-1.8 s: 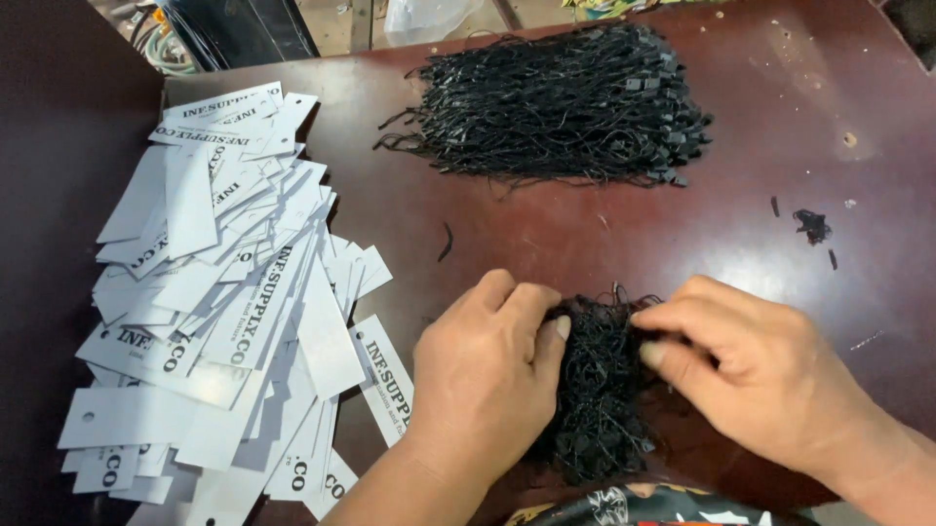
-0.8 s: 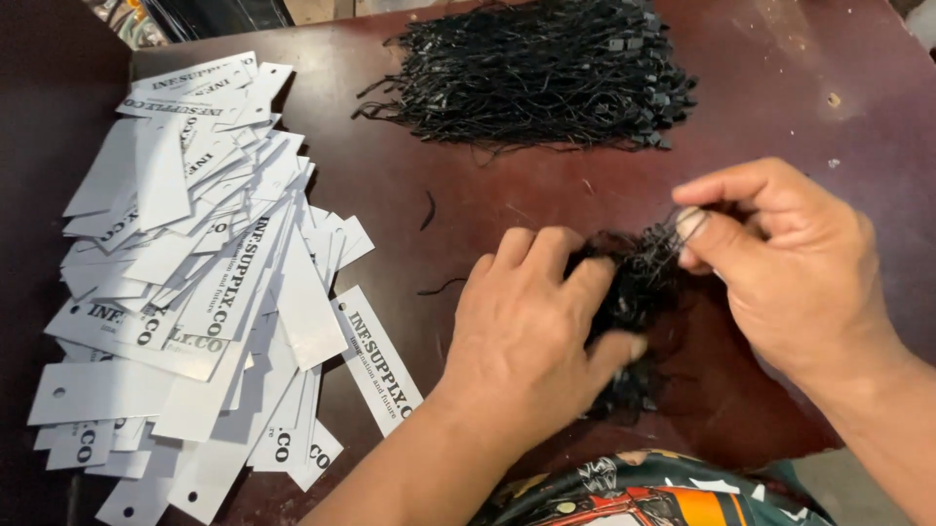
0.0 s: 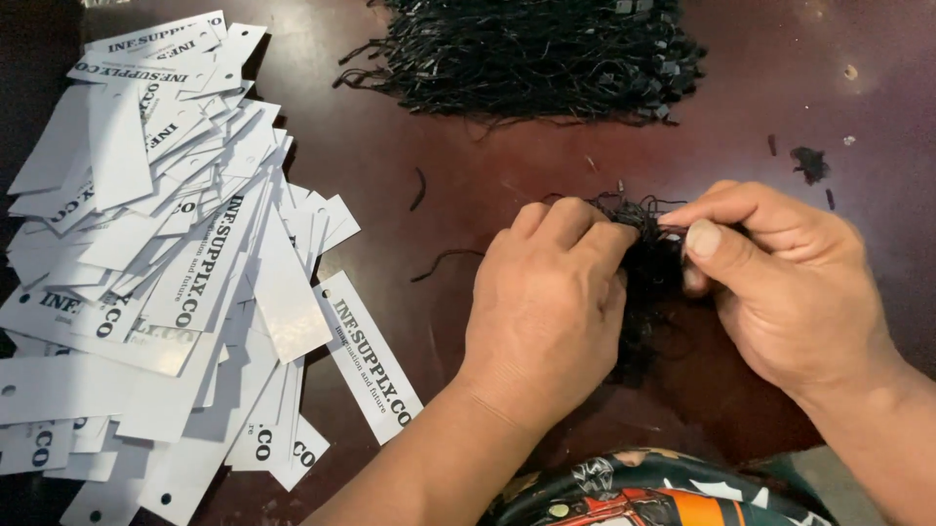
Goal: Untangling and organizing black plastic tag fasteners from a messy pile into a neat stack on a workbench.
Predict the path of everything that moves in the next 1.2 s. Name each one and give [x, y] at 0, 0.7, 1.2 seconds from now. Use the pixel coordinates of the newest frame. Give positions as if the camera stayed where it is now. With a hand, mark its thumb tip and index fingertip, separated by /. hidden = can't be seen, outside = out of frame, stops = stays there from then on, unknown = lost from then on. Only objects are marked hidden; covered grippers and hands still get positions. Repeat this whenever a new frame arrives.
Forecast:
left hand: [609, 268]/[629, 238] [639, 280]/[639, 209] [645, 274]/[648, 224]
right hand: [684, 233]/[666, 225] [662, 243]/[661, 234] [669, 233]/[666, 228]

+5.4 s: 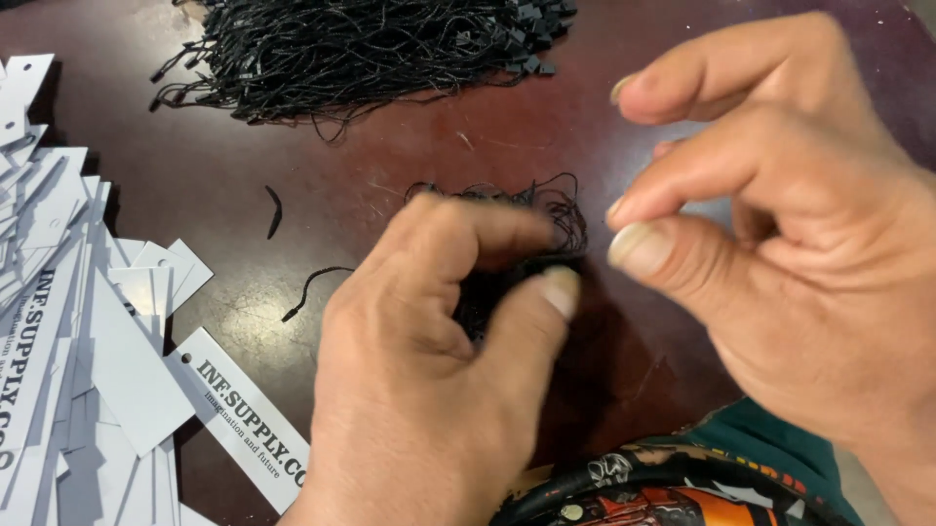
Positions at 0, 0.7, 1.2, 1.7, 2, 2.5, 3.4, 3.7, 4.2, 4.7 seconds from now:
black string tag fastener: hidden [604, 234] [599, 191] [629, 120] [582, 144] [553, 141] hidden hidden hidden [452, 193]
left hand: [554, 279]/[551, 247] [555, 289]/[549, 287] [562, 240]/[572, 241] [525, 238]/[522, 254] [472, 226]/[486, 252] [436, 237]/[443, 261] [429, 261]/[430, 272] [427, 261]/[428, 273] [397, 241]/[409, 265] [362, 189]/[407, 216]

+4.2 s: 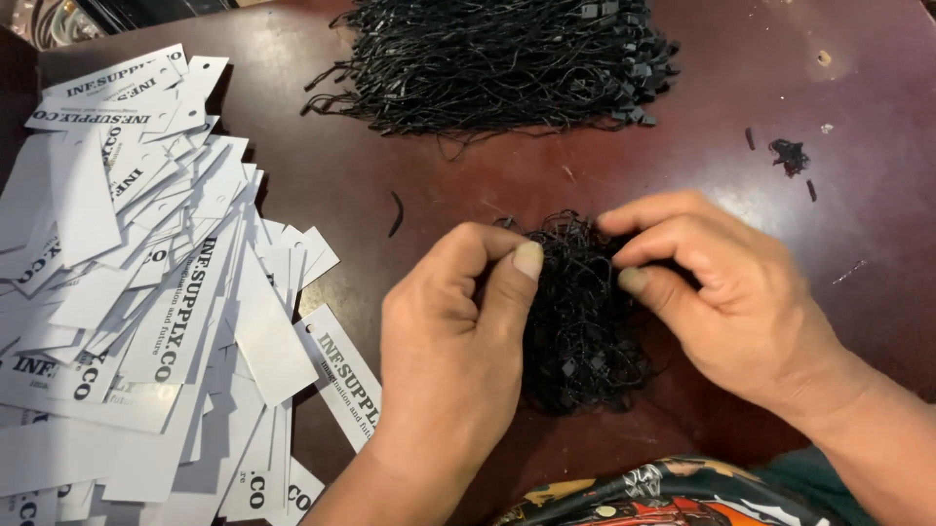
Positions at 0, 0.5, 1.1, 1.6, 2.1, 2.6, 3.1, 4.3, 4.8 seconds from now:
black string tag fastener: hidden [585, 217] [600, 186] [624, 231] [625, 247] [614, 225] [600, 173] outside [520, 22]
left hand: [528, 251]/[532, 273] [538, 204]/[565, 231] [587, 227]/[632, 202] [587, 231]/[632, 255] [589, 251]/[625, 269] [578, 243]/[612, 257] [472, 238]/[485, 265] [367, 24]/[381, 39] [383, 46]/[388, 58]
right hand: [624, 270]/[621, 263] [649, 241]/[645, 239] [657, 237]/[650, 237] [663, 239]/[660, 238] [677, 242]/[689, 229] [656, 214]/[648, 209] [708, 179]/[702, 168] outside outside

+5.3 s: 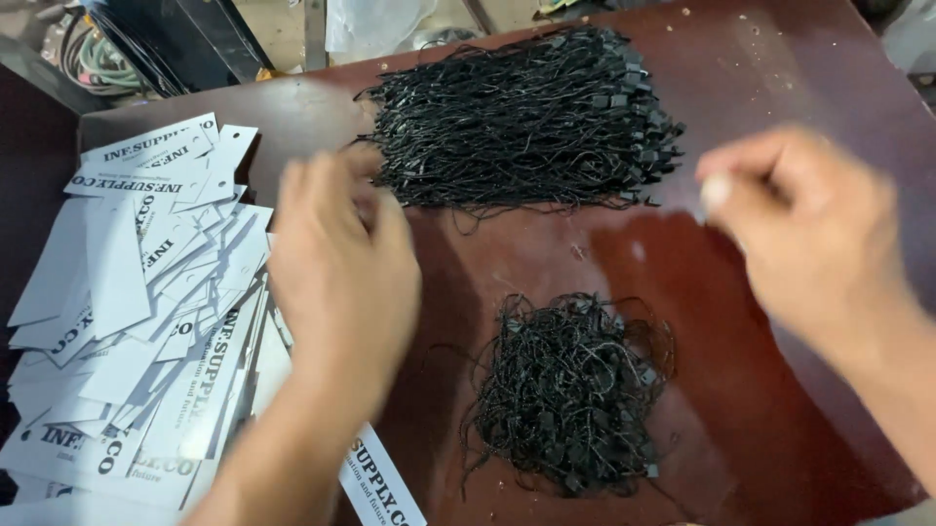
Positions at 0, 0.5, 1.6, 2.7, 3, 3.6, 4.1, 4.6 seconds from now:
black string tag fastener: hidden hidden [650, 314] [651, 366] [664, 317] [683, 333] [626, 278] [610, 313]
left hand: [372, 198]/[378, 169] [558, 350]/[561, 340] [634, 338]/[642, 337] [596, 412]/[597, 441] [624, 437]/[554, 448] [696, 411]/[714, 376] [644, 389]/[622, 248] [600, 360]/[645, 366]
right hand: [720, 187]/[712, 177] [648, 382]/[659, 386] [661, 322]/[648, 299] [684, 310]/[647, 296] [702, 303]/[682, 278] [690, 292]/[669, 262] [649, 296]/[635, 294] [673, 288]/[645, 288]

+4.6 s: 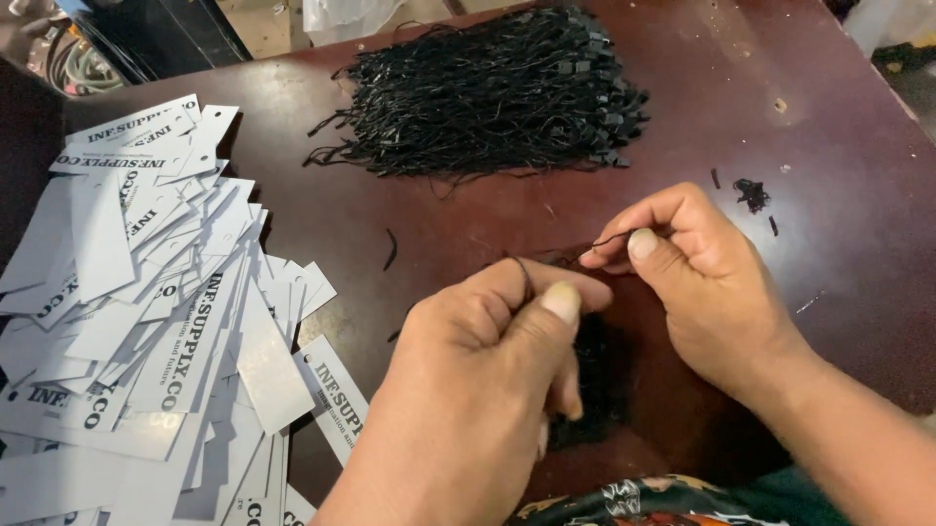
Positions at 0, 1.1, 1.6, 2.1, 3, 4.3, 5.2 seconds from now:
black string tag fastener: [578, 256] [533, 199] [527, 83] [514, 71] hidden hidden hidden
left hand: [563, 285]/[608, 293] [382, 222]/[413, 240] [390, 111]/[405, 128] [388, 98]/[403, 105] [527, 353]/[524, 329] [625, 322]/[626, 258] [619, 301]/[618, 297]
right hand: [639, 234]/[614, 238] [678, 173]/[671, 183] [665, 54]/[658, 57] [631, 38]/[626, 39] [605, 354]/[605, 348] [638, 297]/[626, 281] [628, 324]/[620, 231]

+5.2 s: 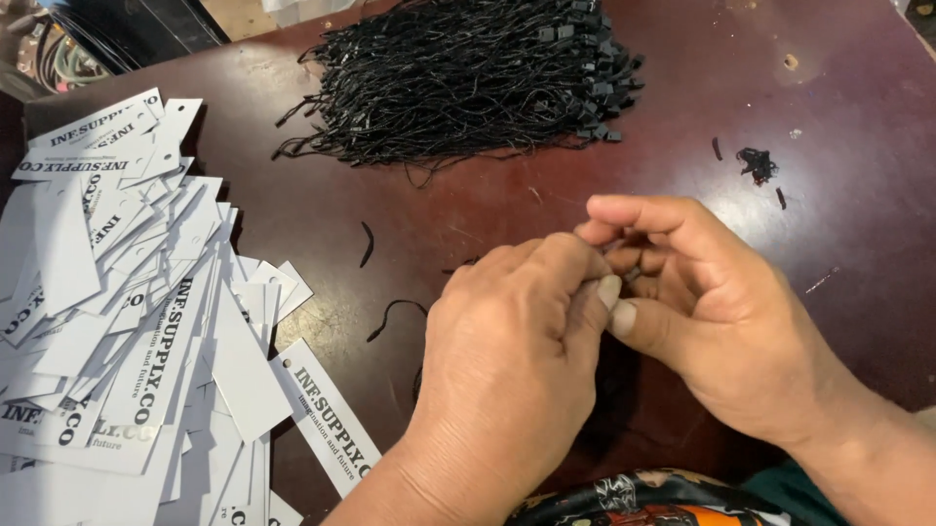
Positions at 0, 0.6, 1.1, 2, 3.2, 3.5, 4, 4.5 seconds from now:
black string tag fastener: [620, 281] [623, 267] [610, 241] [546, 240] [501, 45] [495, 41] [487, 50] hidden
left hand: [597, 290]/[597, 285] [600, 267]/[592, 282] [589, 242]/[594, 288] [457, 250]/[467, 285] [331, 84]/[318, 122] [348, 84]/[345, 101] [347, 90]/[353, 110] [319, 89]/[328, 73]
right hand: [610, 313]/[601, 212] [616, 288]/[609, 286] [621, 238]/[610, 245] [630, 234]/[621, 226] [676, 3]/[671, 12] [649, 2]/[644, 11] [625, 10]/[627, 13] [664, 36]/[652, 19]

